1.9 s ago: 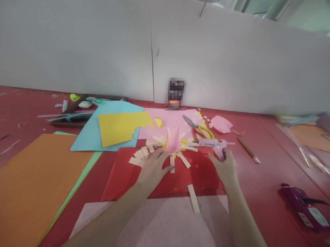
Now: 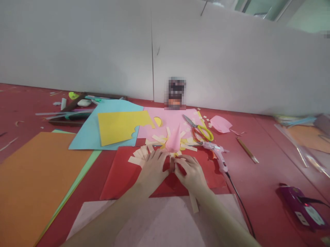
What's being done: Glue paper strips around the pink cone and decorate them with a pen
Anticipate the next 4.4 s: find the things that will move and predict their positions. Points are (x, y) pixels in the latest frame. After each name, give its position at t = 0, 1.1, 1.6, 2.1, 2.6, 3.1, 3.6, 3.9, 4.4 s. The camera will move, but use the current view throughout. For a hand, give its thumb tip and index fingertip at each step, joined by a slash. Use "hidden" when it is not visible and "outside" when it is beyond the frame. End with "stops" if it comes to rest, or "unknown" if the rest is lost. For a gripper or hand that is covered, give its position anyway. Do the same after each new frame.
pink paper cone with yellow base and strips: (174, 141) (174, 142) (174, 142) (174, 142) (179, 144) (184, 147) (186, 148) (185, 143) (183, 148)
left hand: (137, 168)/(138, 159) (138, 170)/(139, 158) (138, 171)/(140, 158) (139, 170)/(138, 160) (135, 141)/(136, 141) (150, 122)/(149, 125) (151, 126)/(151, 126) (150, 124)/(148, 126) (141, 137)/(140, 131)
right hand: (146, 168)/(141, 164) (149, 162)/(142, 165) (149, 162)/(142, 163) (148, 162)/(141, 156) (189, 149)/(181, 149) (190, 148)/(181, 147) (185, 148)/(176, 147) (181, 148)/(172, 147) (169, 153)/(162, 153)

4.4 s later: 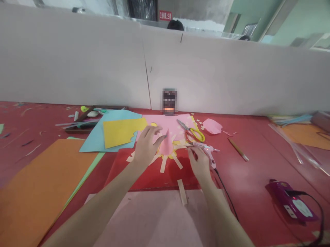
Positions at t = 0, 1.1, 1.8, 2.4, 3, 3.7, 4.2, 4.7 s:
left hand: (131, 138)/(130, 133) (132, 165)/(132, 159) stops
right hand: (158, 152)/(153, 152) (137, 167)/(133, 167) (137, 168)/(134, 168) (139, 165)/(134, 163) (141, 162)/(133, 162) (141, 161)/(135, 167) (141, 162)/(136, 164) (141, 162)/(136, 163)

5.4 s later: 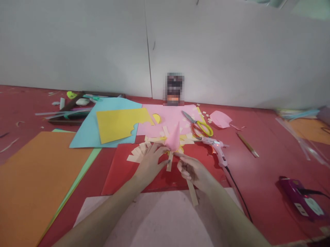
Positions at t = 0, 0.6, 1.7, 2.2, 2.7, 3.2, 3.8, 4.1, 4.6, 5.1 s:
pink hot glue gun: (216, 145) (216, 145) (218, 145) (246, 150) (247, 146) (249, 142) stops
left hand: (133, 162)/(137, 154) (134, 161)/(135, 156) (134, 162)/(139, 157) (134, 163)/(139, 157) (133, 162)/(139, 156) (132, 162)/(136, 156) (129, 157)/(132, 152) (127, 157)/(131, 152) (130, 159)/(135, 154) (125, 154)/(129, 150)
right hand: (148, 159)/(141, 157) (145, 165)/(140, 156) (183, 158)/(185, 160) (203, 160)/(203, 162) unknown

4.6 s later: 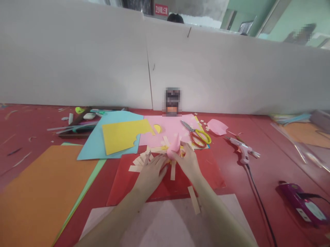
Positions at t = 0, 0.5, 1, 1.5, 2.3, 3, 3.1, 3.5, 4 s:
left hand: (133, 168)/(137, 162) (128, 163)/(132, 159) (132, 168)/(137, 164) (134, 173)/(139, 166) (129, 173)/(139, 167) (134, 169)/(137, 169) (135, 169)/(137, 169) (134, 167)/(136, 171) (134, 168)/(137, 167)
right hand: (141, 154)/(145, 144) (147, 154)/(148, 145) (151, 168)/(146, 166) (146, 176)/(138, 168) (147, 180)/(139, 172) (149, 175)/(141, 171) (149, 174)/(141, 171) (148, 171)/(142, 171) (149, 167)/(143, 166)

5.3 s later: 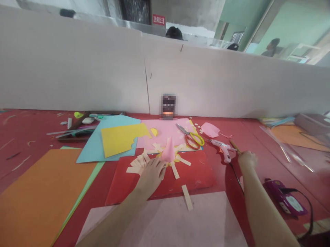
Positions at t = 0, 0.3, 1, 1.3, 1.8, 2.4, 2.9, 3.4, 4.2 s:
yellow-brown pen: hidden (244, 144) (192, 148) (197, 148) (197, 148) (179, 156) (178, 153) (179, 153) (183, 160)
yellow-handled scissors: (190, 135) (190, 135) (190, 135) (190, 135) (188, 131) (183, 131) stops

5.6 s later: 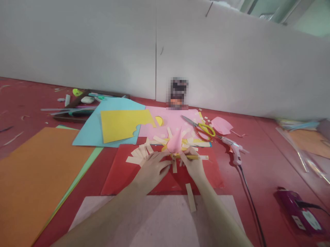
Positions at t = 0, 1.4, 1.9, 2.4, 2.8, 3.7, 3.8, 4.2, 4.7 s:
left hand: (135, 168)/(141, 167) (136, 170)/(139, 169) (135, 169)/(139, 170) (137, 170)/(140, 172) (137, 171)/(139, 174) (136, 172)/(139, 174) (137, 172)/(139, 175) (139, 175)/(142, 173) (139, 177)/(143, 174)

